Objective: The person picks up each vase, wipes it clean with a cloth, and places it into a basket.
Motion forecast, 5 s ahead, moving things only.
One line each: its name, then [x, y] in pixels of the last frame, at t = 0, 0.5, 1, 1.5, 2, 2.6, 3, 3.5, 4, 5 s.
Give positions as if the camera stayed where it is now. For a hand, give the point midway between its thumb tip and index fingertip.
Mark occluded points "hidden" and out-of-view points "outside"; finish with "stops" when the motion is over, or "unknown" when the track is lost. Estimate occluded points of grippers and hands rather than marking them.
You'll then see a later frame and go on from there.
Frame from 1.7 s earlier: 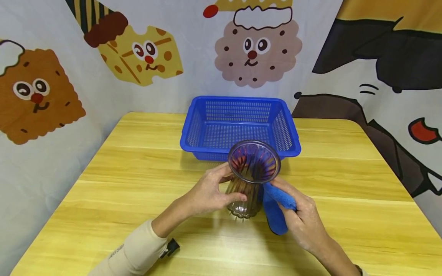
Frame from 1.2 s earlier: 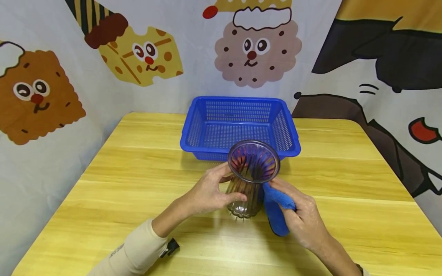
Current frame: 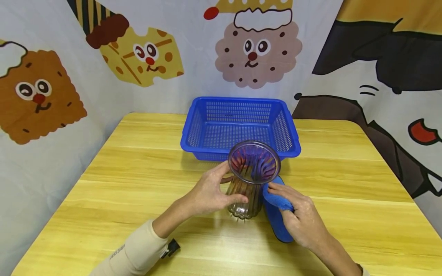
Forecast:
blue cleaning cloth: [277, 208] [277, 208] [277, 209] [278, 209] [278, 210] [279, 209] [280, 208] [289, 203] [284, 195] [277, 200]
right hand: [278, 198] [275, 197] [274, 200] [274, 202] [273, 205] [273, 206] [271, 199] [297, 179] [290, 182] [281, 190]

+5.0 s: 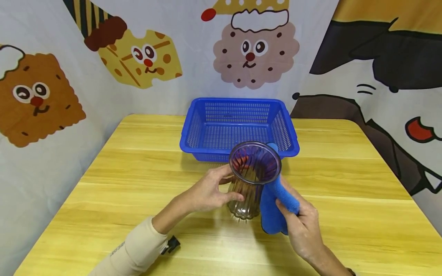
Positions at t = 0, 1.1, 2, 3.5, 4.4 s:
right hand: [280, 189] [277, 191] [277, 192] [277, 199] [273, 197]

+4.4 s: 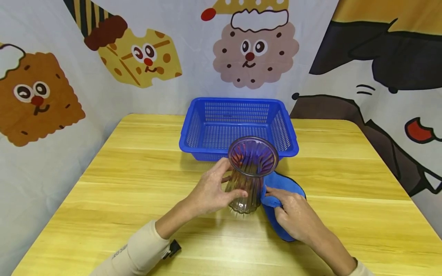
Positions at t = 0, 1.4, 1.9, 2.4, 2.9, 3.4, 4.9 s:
blue cleaning cloth: [277, 204] [283, 205] [274, 193] stops
right hand: [273, 197] [284, 183] [281, 178] [275, 181] [273, 183] [272, 184] [271, 187]

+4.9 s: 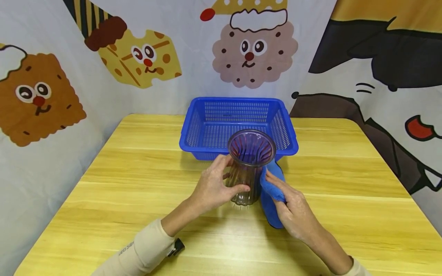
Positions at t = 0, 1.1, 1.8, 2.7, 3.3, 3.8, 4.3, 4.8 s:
blue cleaning cloth: [272, 192] [274, 194] [274, 196] [274, 198] [276, 198] [282, 198] [274, 194] [273, 195]
right hand: [271, 185] [270, 188] [269, 192] [268, 197] [269, 197] [288, 178] [274, 174] [271, 177]

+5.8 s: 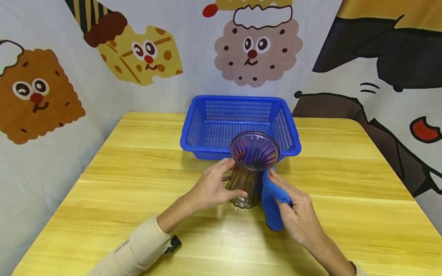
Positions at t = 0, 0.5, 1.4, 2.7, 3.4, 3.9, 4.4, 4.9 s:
blue cleaning cloth: [274, 198] [275, 198] [276, 200] [278, 202] [287, 201] [275, 198] stops
right hand: [273, 184] [275, 185] [274, 192] [274, 197] [291, 177] [274, 185] [278, 190] [278, 194]

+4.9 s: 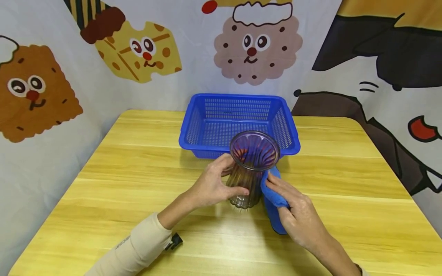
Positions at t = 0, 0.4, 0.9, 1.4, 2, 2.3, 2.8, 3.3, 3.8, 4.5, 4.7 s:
right hand: [276, 193] [275, 195] [272, 197] [270, 200] [269, 202] [276, 189] [285, 178] [274, 182] [273, 184] stops

